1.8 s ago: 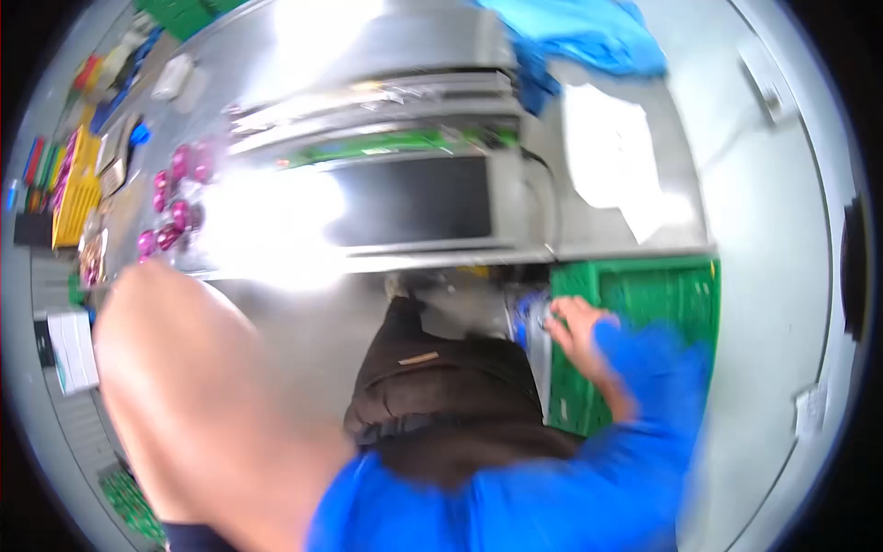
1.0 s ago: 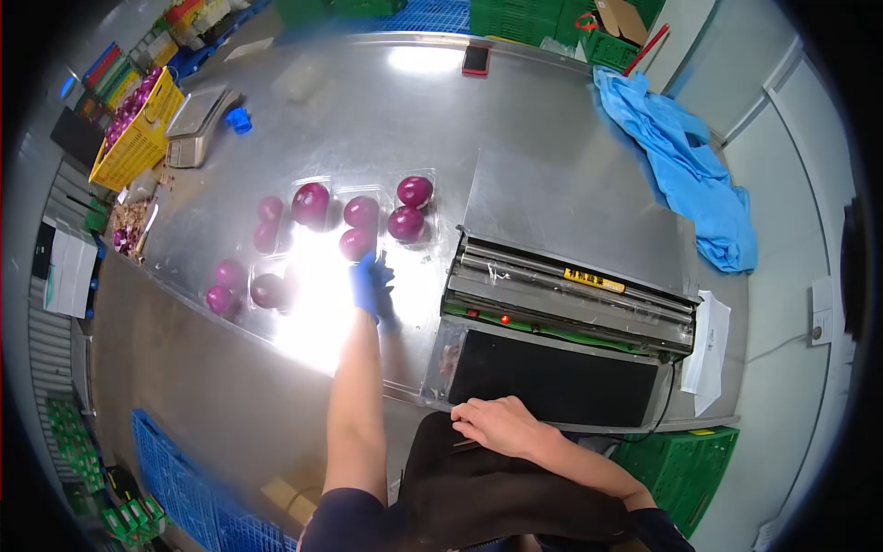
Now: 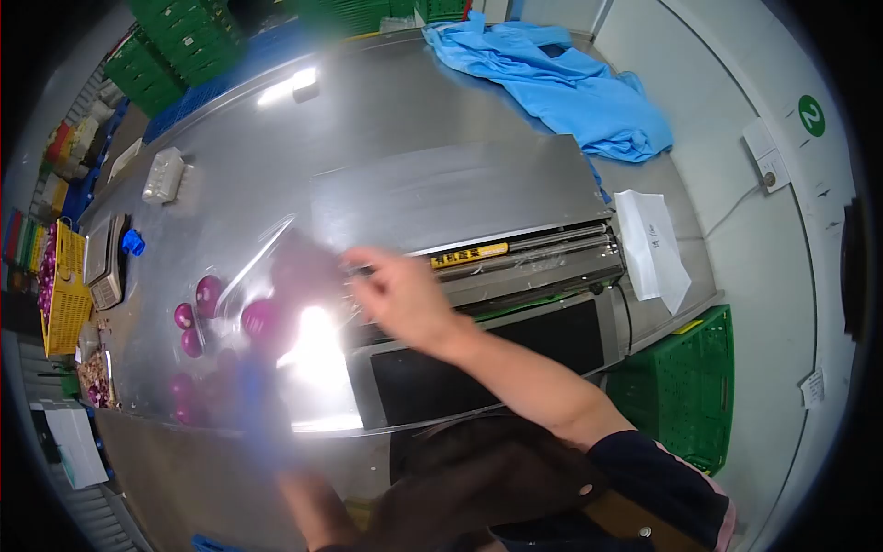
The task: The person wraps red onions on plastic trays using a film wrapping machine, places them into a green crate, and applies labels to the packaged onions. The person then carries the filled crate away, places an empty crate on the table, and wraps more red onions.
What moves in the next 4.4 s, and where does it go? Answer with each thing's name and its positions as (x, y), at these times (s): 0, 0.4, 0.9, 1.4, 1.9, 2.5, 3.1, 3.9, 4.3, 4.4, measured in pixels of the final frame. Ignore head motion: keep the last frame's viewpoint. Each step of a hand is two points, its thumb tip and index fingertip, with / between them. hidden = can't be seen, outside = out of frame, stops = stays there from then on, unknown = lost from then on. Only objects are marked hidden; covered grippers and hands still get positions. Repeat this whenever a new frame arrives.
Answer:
clear tray with two red onions: (294, 276) (449, 189) (444, 203) (444, 203) (444, 203) (476, 360) (477, 438) (602, 445) (696, 369) (705, 362)
left hand: (263, 359)/(271, 349) (392, 228)/(395, 230) (372, 301)/(398, 281) (352, 308)/(364, 300) (362, 166)/(358, 151) (416, 346)/(409, 349) (399, 436)/(398, 438) (626, 371)/(626, 379) (671, 359)/(662, 373) (676, 357)/(664, 363)
right hand: (355, 284)/(347, 262) (508, 212)/(506, 196) (583, 252)/(560, 249) (584, 249)/(577, 254) (495, 154)/(504, 141) (541, 323)/(546, 316) (539, 403)/(542, 409) (638, 400)/(625, 373) (713, 370)/(698, 363) (716, 369)/(700, 364)

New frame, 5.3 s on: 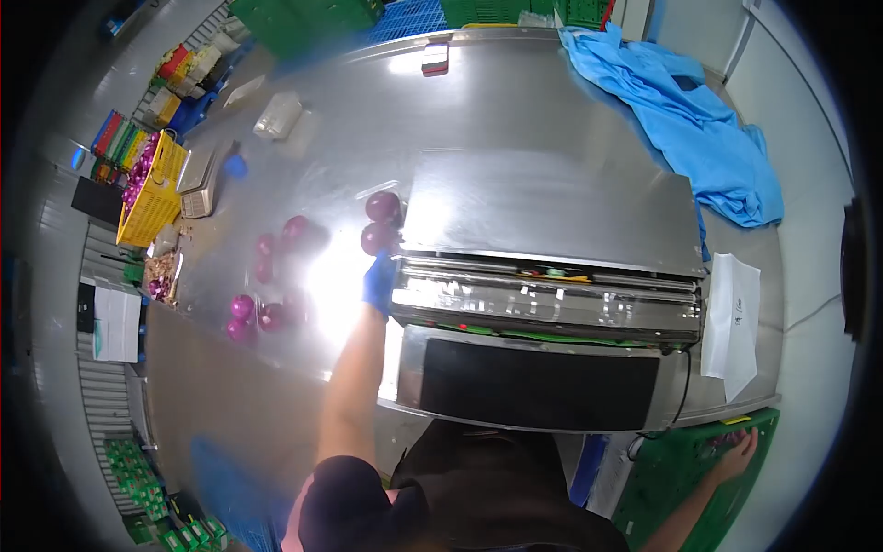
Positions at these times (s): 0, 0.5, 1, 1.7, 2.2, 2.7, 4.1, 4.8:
clear tray with two red onions: (379, 224) (335, 338) (434, 222) (554, 212) (554, 212) (518, 394) (527, 503) (697, 481)
left hand: (384, 252)/(399, 255) (320, 348)/(322, 347) (361, 234)/(365, 224) (425, 294)/(452, 279) (484, 164)/(481, 144) (454, 355)/(455, 357) (585, 506)/(595, 497) (647, 417)/(639, 416)
right hand: (748, 436)/(752, 427) (334, 336)/(351, 300) (439, 243)/(476, 204) (641, 318)/(629, 310) (607, 177)/(619, 170) (586, 372)/(591, 383) (628, 492)/(642, 454) (719, 488)/(703, 489)

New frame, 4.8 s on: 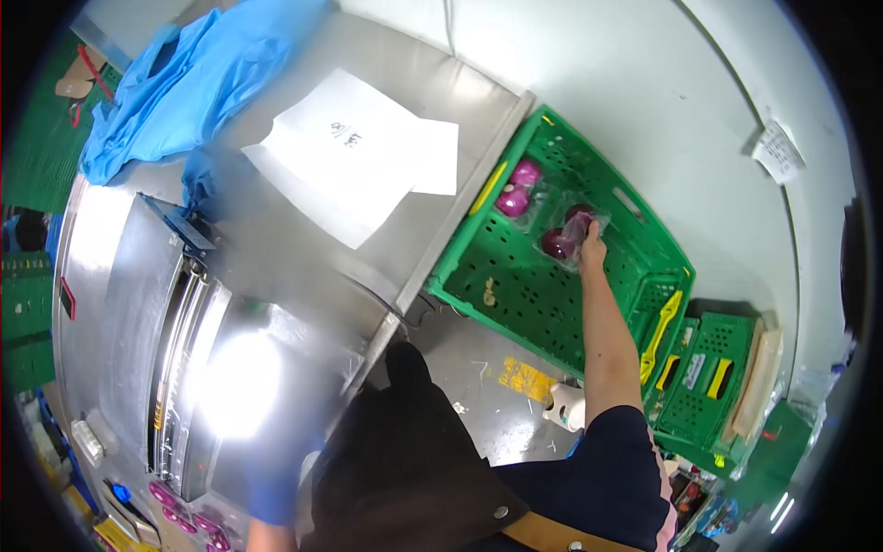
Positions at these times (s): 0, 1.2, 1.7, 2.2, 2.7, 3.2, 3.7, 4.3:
clear tray with two red onions: (568, 233) (550, 220) stops
clear tray with two red onions, one darker: hidden (223, 526) (219, 529) (115, 398) (121, 388) (121, 388) (241, 480) (336, 495)
left hand: (267, 433)/(297, 408) (227, 547)/(218, 545) (239, 551)/(229, 547) (126, 441)/(116, 421) (166, 487)/(155, 473) (98, 423)/(90, 406) (210, 505)/(217, 499) (290, 526)/(289, 524)
right hand: (594, 218)/(582, 232) (208, 534)/(198, 526) (206, 519)/(203, 515) (117, 397)/(118, 383) (180, 390)/(170, 396) (91, 340)/(93, 312) (211, 454)/(227, 439) (354, 424)/(372, 422)

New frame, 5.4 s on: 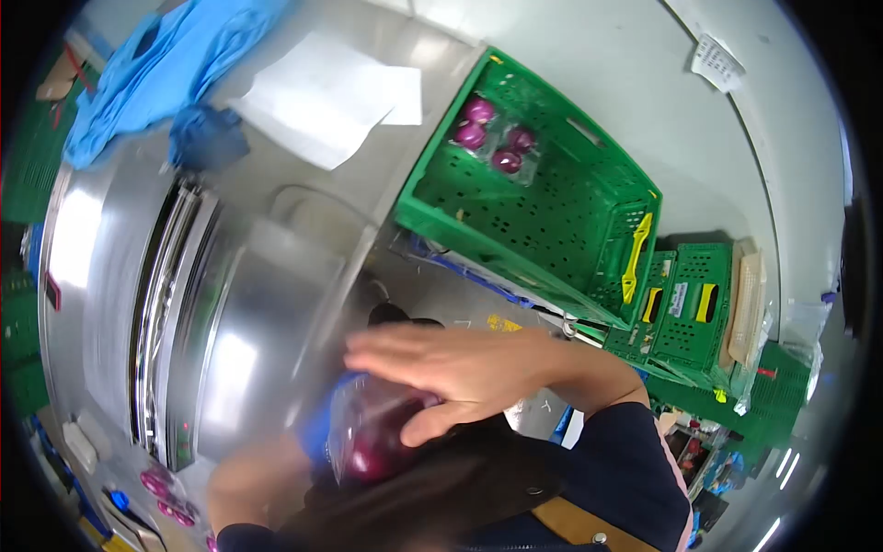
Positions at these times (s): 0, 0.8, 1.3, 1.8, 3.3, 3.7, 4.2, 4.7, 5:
clear tray with two red onions, one darker: (382, 428) (547, 183) stops
clear tray with one large red onion: (155, 483) (155, 483) (155, 483) (183, 485) (93, 330) (93, 330) (207, 411) (310, 439) (324, 445)
left hand: (396, 393)/(420, 374) (316, 273)/(329, 270) (167, 503)/(171, 503) (216, 503)/(219, 503) (141, 486)/(134, 471) (84, 377)/(75, 364) (185, 455)/(196, 456) (272, 485)/(283, 488) (312, 446)/(308, 437)
right hand: (407, 414)/(365, 341) (570, 163)/(569, 185) (542, 117)/(544, 110) (188, 518)/(166, 505) (128, 298)/(124, 306) (80, 283)/(90, 253) (187, 370)/(200, 355) (323, 367)/(340, 377) (293, 441)/(292, 439)

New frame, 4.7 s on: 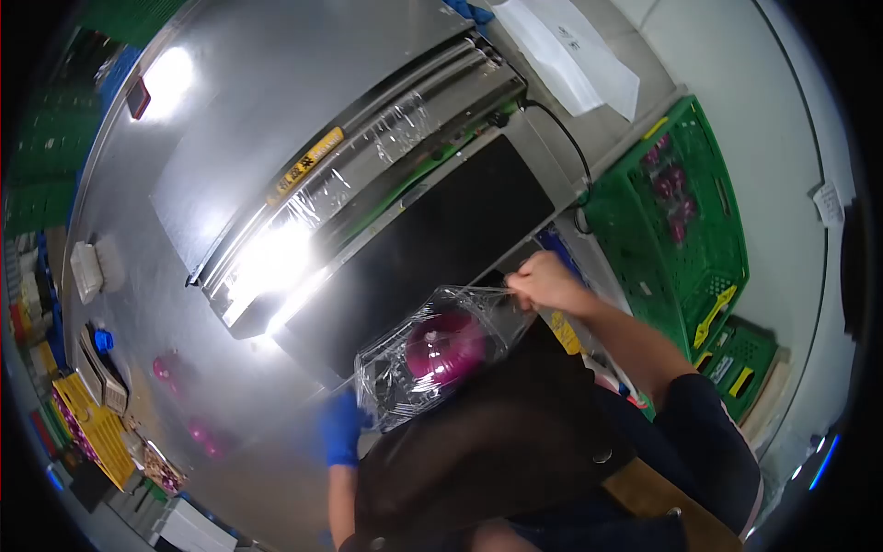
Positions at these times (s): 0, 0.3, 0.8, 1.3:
clear tray with one large red onion: (439, 351) (441, 362) (492, 373) (699, 238)
left hand: (350, 389)/(358, 396) (411, 360)/(404, 349) (486, 321)/(474, 291) (705, 269)/(704, 205)
right hand: (505, 280)/(515, 296) (437, 345)/(429, 344) (521, 330)/(499, 311) (718, 252)/(706, 243)

